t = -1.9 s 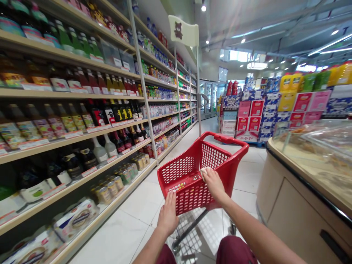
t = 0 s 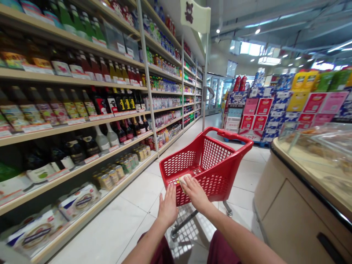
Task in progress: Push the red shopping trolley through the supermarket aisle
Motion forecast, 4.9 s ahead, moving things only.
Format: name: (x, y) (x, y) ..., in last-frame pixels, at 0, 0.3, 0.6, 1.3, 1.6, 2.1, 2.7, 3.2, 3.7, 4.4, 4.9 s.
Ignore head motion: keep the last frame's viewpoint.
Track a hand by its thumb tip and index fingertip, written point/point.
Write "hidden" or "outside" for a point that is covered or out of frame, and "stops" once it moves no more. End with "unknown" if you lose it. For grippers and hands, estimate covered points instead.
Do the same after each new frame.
red shopping trolley: (203, 169) (203, 168) (203, 168) (207, 167) (210, 163) (205, 163) (201, 161) (203, 161) (202, 162) (204, 163) (207, 164)
small cream wiping cloth: (184, 180) (191, 177) (202, 173) (214, 181) (216, 181) (206, 181) (208, 178) (200, 180) (224, 180) (226, 182) (210, 182)
left hand: (173, 210)/(175, 186) (174, 210)/(176, 186) (176, 197)/(180, 186) (184, 193)/(188, 179) (197, 195)/(200, 180) (188, 194)/(192, 178) (186, 195)/(190, 178) (188, 198)/(191, 178) (188, 199)/(191, 179) (189, 198)/(192, 179) (190, 198)/(194, 180)
right hand: (190, 187)/(184, 180) (195, 184)/(189, 177) (206, 178)/(201, 172) (219, 189)/(213, 181) (217, 189)/(213, 181) (211, 189)/(206, 183) (210, 186)/(205, 179) (208, 189)/(202, 183) (220, 188)/(215, 180) (223, 190)/(217, 181) (215, 192)/(210, 183)

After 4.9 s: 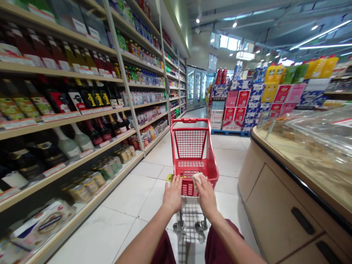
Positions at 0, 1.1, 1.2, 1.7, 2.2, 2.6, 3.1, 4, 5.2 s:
small cream wiping cloth: (197, 178) (197, 179) (194, 179) (215, 177) (199, 178) (189, 180) (198, 174) (187, 188) (186, 185)
left hand: (178, 199)/(181, 178) (180, 200)/(182, 179) (180, 199)/(182, 178) (180, 198)/(182, 179) (179, 198)/(182, 179) (179, 197)/(182, 179) (178, 197)/(182, 179) (188, 185)/(188, 180) (185, 193)/(188, 186)
right hand: (203, 188)/(197, 179) (204, 188)/(198, 180) (204, 188)/(196, 181) (212, 185)/(207, 176) (203, 187)/(198, 179) (199, 187)/(193, 181) (202, 182)/(196, 175) (195, 195)/(195, 176) (216, 191)/(211, 179)

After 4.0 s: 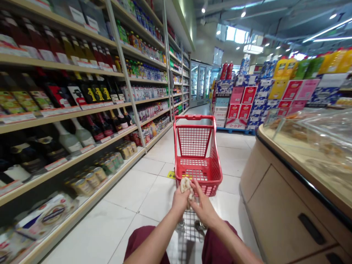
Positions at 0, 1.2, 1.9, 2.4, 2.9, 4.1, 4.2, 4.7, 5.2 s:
red shopping trolley: (197, 157) (197, 156) (203, 156) (207, 154) (208, 155) (203, 158) stops
small cream wiping cloth: (186, 188) (186, 184) (189, 179) (200, 179) (219, 179) (212, 199) (212, 190) (193, 183) (200, 199)
left hand: (187, 185)/(187, 179) (185, 193)/(188, 185) (180, 182)/(187, 170) (186, 177)/(193, 171) (183, 180)/(192, 171) (176, 184)/(186, 172) (175, 185)/(185, 172) (175, 186)/(186, 175) (194, 201)/(196, 199)
right hand: (194, 196)/(195, 176) (217, 192)/(212, 179) (193, 186)/(189, 177) (202, 188)/(199, 179) (219, 185)/(216, 176) (214, 206)/(209, 195) (213, 204)/(209, 192) (192, 202)/(186, 193) (207, 195)/(203, 186)

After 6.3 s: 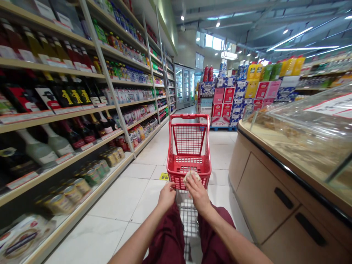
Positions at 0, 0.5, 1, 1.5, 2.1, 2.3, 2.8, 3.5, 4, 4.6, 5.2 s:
small cream wiping cloth: (191, 177) (200, 193) (187, 180) (176, 180) (207, 169) (186, 172) (208, 173) (205, 172) (206, 173) (203, 172) (193, 174)
left hand: (173, 192)/(178, 185) (176, 200)/(180, 182) (170, 202)/(173, 184) (166, 198)/(167, 183) (172, 184)/(178, 170) (172, 187)/(180, 172) (173, 190)/(179, 174) (175, 190)/(180, 174) (176, 191)/(181, 174) stops
right hand: (191, 193)/(185, 187) (199, 198)/(191, 190) (190, 195)/(184, 186) (175, 192)/(170, 186) (203, 177)/(199, 169) (193, 181)/(187, 173) (205, 180)/(199, 171) (203, 181)/(200, 172) (204, 181)/(200, 171) (204, 183)/(199, 174) (196, 185)/(190, 176)

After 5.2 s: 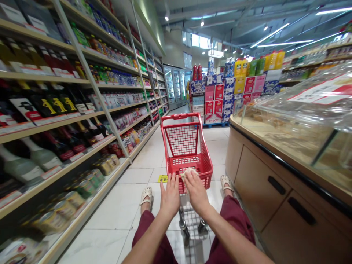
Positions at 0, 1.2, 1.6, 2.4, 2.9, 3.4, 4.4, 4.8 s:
red shopping trolley: (186, 155) (187, 155) (187, 156) (187, 155) (187, 155) (184, 156) (167, 163) (165, 164)
small cream wiping cloth: (189, 173) (187, 174) (187, 174) (182, 173) (191, 173) (206, 170) (210, 165) (212, 162)
left hand: (175, 193)/(177, 176) (177, 195)/(179, 176) (177, 195)/(178, 176) (174, 191)/(177, 176) (172, 187)/(175, 175) (187, 187)/(188, 185) (163, 176)/(165, 160) (164, 180)/(165, 162)
right hand: (193, 183)/(187, 175) (191, 184)/(184, 176) (190, 184)/(184, 176) (185, 184)/(179, 176) (191, 184)/(185, 175) (210, 178)/(204, 171) (210, 170)/(205, 161) (209, 168)/(205, 159)

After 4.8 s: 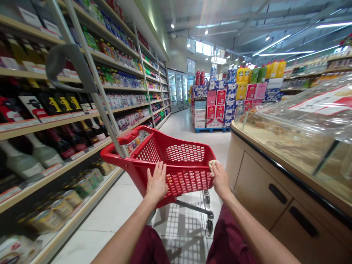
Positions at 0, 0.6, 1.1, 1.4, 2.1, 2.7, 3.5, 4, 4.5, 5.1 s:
small cream wiping cloth: (212, 166) (184, 167) (182, 168) (169, 170) (151, 167) (189, 167) (218, 178) (207, 169) (195, 186) (179, 171)
left hand: (164, 182)/(165, 164) (165, 185)/(166, 167) (157, 185)/(158, 168) (150, 185)/(152, 168) (117, 183)/(119, 163) (148, 184)/(151, 167) (157, 184)/(159, 167) stops
right hand: (209, 172)/(205, 163) (191, 176)/(185, 168) (187, 176)/(180, 168) (174, 178)/(167, 168) (151, 175)/(146, 166) (190, 174)/(185, 165) (220, 187)/(216, 176) (210, 185)/(206, 176) (198, 193)/(189, 186) (185, 188)/(178, 180)

